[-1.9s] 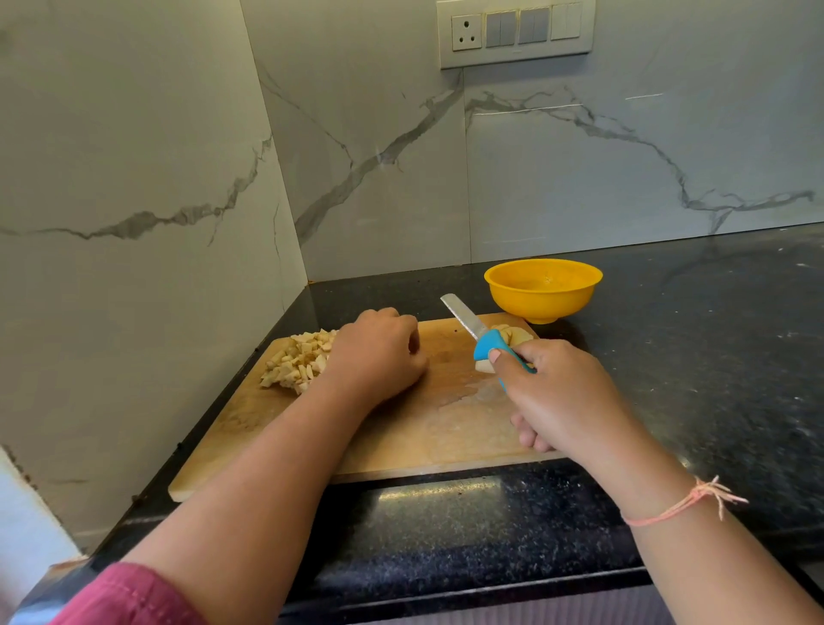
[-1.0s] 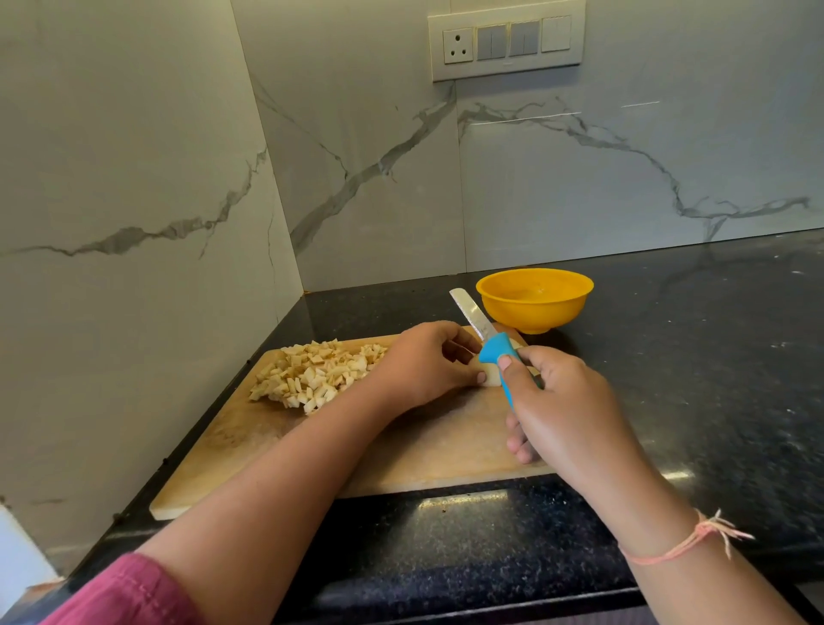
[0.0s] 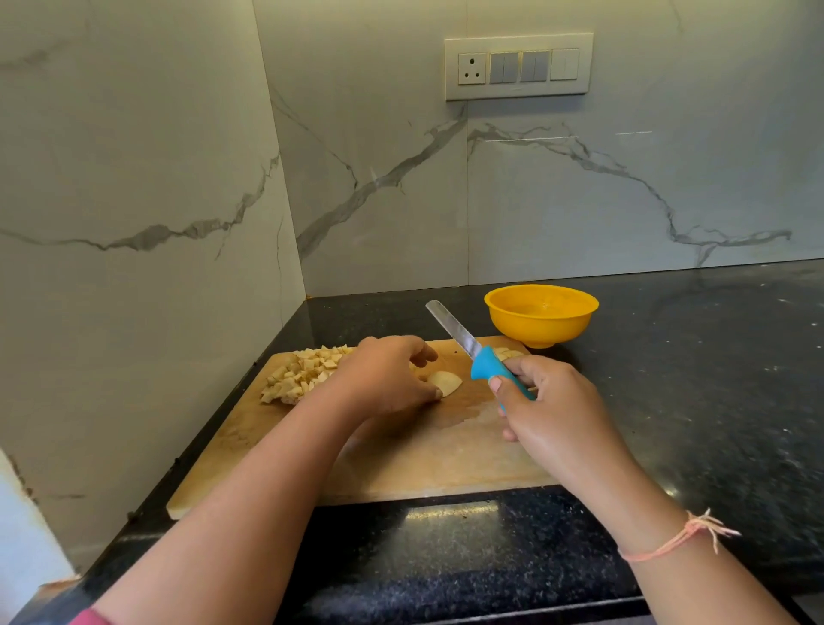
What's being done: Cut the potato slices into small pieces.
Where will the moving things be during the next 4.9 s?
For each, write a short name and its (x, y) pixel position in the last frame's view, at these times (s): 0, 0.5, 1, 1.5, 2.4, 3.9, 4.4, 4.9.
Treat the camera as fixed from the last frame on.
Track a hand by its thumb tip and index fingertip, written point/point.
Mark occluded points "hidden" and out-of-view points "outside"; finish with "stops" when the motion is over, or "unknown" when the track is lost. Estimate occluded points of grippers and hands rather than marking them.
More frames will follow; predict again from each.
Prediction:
knife with blue handle: (487, 365) (495, 350) (498, 387) (480, 382) (473, 385) (486, 410) (523, 387) (500, 394)
left hand: (441, 387)/(437, 351) (456, 379)/(439, 349) (449, 373)/(438, 335) (443, 369)/(429, 340) (436, 368)/(424, 341) (429, 365)/(418, 332) (420, 374)/(473, 365) (440, 377)/(451, 363)
right hand: (491, 369)/(485, 361) (488, 357)/(488, 327) (493, 381)/(492, 356) (477, 382)/(470, 366) (471, 382)/(462, 366) (479, 410)/(472, 392) (520, 376)/(515, 360) (494, 384)/(492, 369)

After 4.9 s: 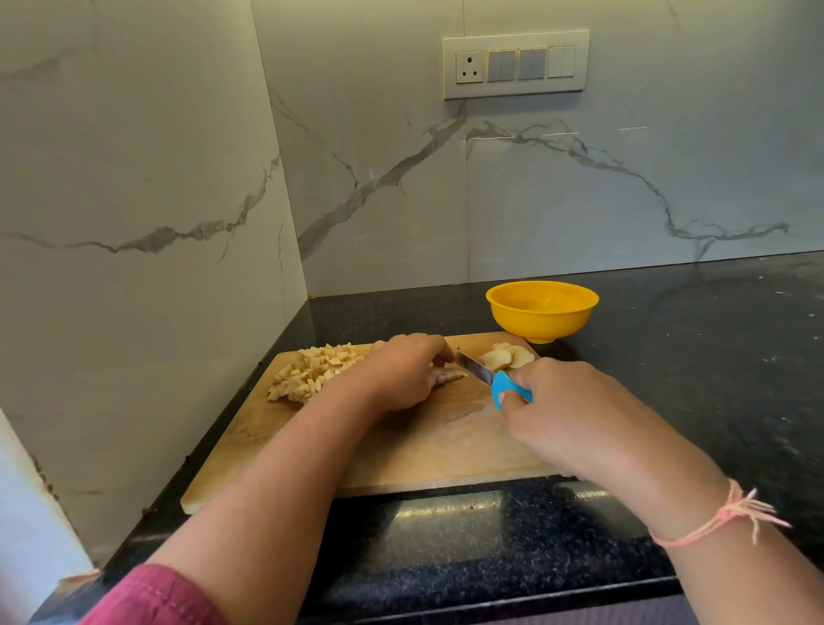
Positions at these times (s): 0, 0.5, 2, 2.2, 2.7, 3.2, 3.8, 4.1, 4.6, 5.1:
knife with blue handle: (503, 388) (495, 396) (482, 385) (461, 387) (493, 408) (463, 396) (488, 409) (498, 388) (477, 378) (473, 391)
left hand: (443, 372)/(454, 359) (436, 375)/(438, 352) (425, 367)/(430, 354) (423, 365)/(431, 355) (418, 364)/(429, 354) (408, 362)/(411, 341) (409, 363)/(417, 348) (437, 366)/(434, 349) (429, 342)/(422, 334) (431, 355)/(417, 345)
right hand: (497, 378)/(495, 364) (488, 393)/(496, 395) (483, 384)/(481, 379) (462, 393)/(476, 407) (496, 417)/(491, 408) (464, 400)/(463, 403) (494, 419)/(491, 402) (505, 386)/(493, 380) (485, 372)/(472, 364) (482, 384)/(471, 369)

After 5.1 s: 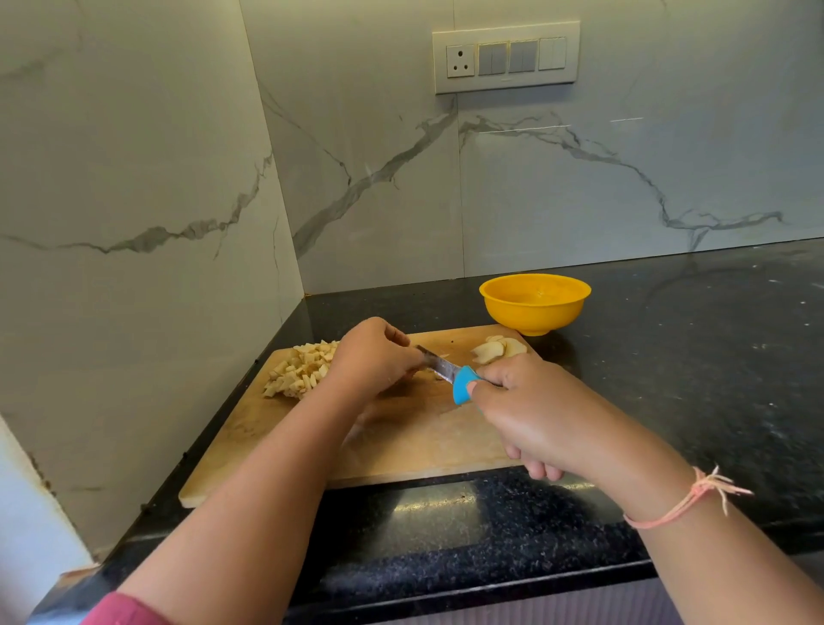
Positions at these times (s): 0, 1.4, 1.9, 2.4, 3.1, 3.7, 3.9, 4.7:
knife with blue handle: (465, 383) (457, 379) (470, 362) (516, 346) (507, 352) (498, 359) (499, 351) (490, 364)
half-round potato slice: (431, 367) (402, 376) (402, 376) hidden hidden hidden hidden hidden
pale potato slice: hidden hidden hidden (484, 349) (450, 353) (440, 357) stops
left hand: (424, 349)/(410, 339) (391, 330)/(396, 322) (392, 330)/(397, 323) (486, 356)/(483, 325) (448, 353)/(440, 339) (448, 350)/(444, 340) (446, 346)/(448, 339) (424, 341)/(401, 344)
right hand: (472, 376)/(463, 362) (454, 374)/(465, 389) (467, 354)/(468, 351) (525, 344)/(509, 353) (511, 348)/(502, 336) (494, 349)/(497, 340) (499, 340)/(499, 340) (488, 350)/(489, 349)

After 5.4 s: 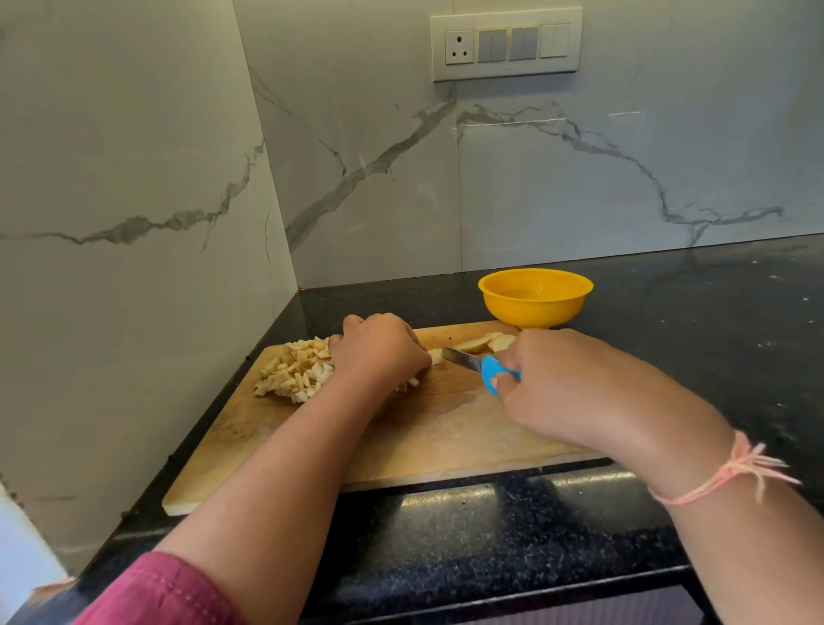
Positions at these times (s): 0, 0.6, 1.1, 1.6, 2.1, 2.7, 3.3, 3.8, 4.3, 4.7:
knife with blue handle: (492, 372) (470, 370) (483, 364) (487, 384) (494, 371) (474, 363) (465, 365) (463, 370) (497, 387) (490, 370)
left hand: (428, 348)/(415, 346) (421, 350)/(412, 347) (412, 354)/(395, 344) (410, 355)/(397, 349) (410, 357)/(409, 358) (437, 354)/(421, 339) (436, 355)/(422, 347) (430, 356)/(421, 361) (427, 353)/(420, 353) (408, 359)/(424, 348)
right hand: (491, 371)/(489, 363) (466, 363)/(463, 345) (478, 351)/(474, 339) (486, 380)/(481, 364) (491, 364)/(491, 362) (472, 349)/(469, 337) (466, 359)/(463, 354) (460, 368)/(461, 362) (499, 384)/(492, 364) (484, 361)/(488, 362)

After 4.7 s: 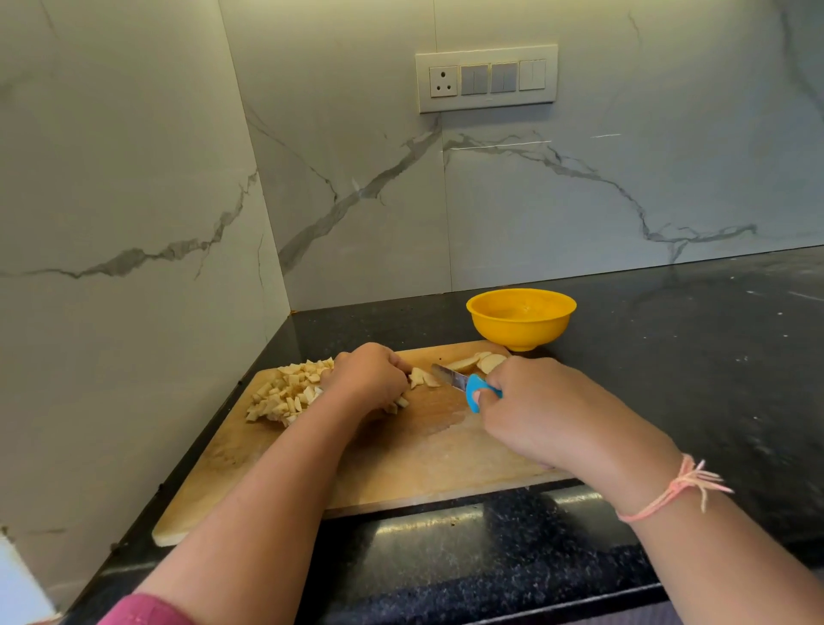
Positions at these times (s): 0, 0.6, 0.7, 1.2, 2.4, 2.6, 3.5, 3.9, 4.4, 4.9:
knife with blue handle: (476, 390) (460, 386) (466, 387) (468, 390) (458, 404) (465, 398) (476, 377) (498, 361) (503, 360) (488, 373)
pale potato slice: (422, 378) (424, 379) (425, 378) (425, 379) (405, 382) (404, 369) hidden hidden hidden hidden
left hand: (399, 381)/(415, 369) (398, 371)/(410, 367) (400, 368)/(408, 370) (410, 364)/(406, 359) (406, 343)/(393, 345) (408, 349)/(405, 345) (387, 354)/(391, 345) (423, 345)/(411, 343) (462, 351)/(462, 337) (435, 359)/(438, 346)
right hand: (471, 382)/(475, 382) (457, 373)/(456, 362) (462, 375)/(463, 365) (466, 375)/(465, 373) (452, 396)/(459, 398) (460, 388)/(465, 384) (485, 370)/(470, 366) (504, 359)/(493, 359) (509, 355)/(497, 349) (492, 369)/(486, 369)

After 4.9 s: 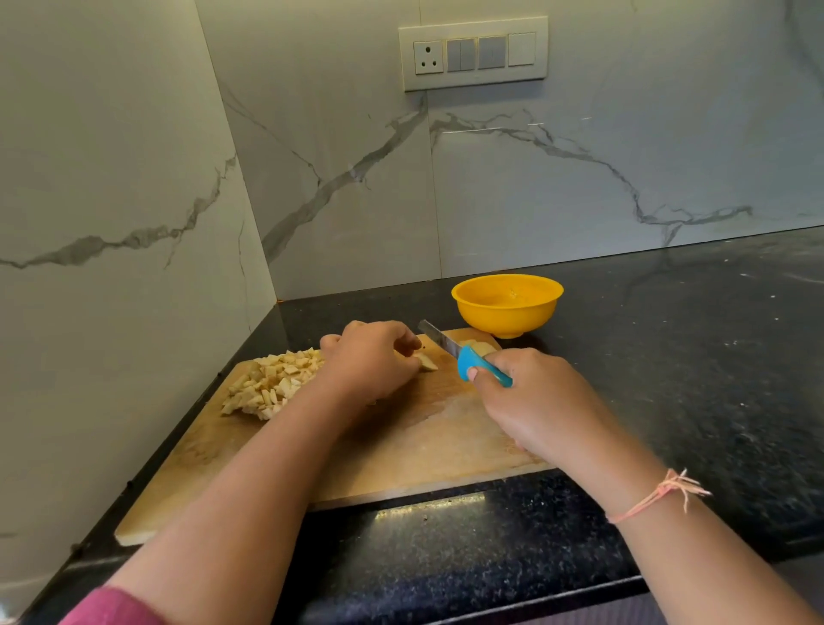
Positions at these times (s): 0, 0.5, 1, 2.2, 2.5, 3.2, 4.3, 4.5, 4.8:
knife with blue handle: (469, 362) (451, 362) (479, 387) (483, 376) (474, 371) (455, 380) (470, 396) (480, 401) (456, 385)
left hand: (417, 348)/(421, 335) (418, 348)/(420, 352) (416, 346)/(419, 347) (442, 356)/(423, 355) (423, 359)/(424, 358) (429, 353)/(419, 359) (423, 355)/(415, 362) (419, 358)/(416, 367) (417, 356)/(410, 366)
right hand: (471, 357)/(467, 357) (454, 358)/(454, 359) (481, 395)/(481, 385) (477, 369)/(474, 345) (468, 363)/(469, 344) (446, 386)/(453, 382) (469, 405)/(474, 395) (482, 398)/(494, 406) (455, 383)/(457, 375)

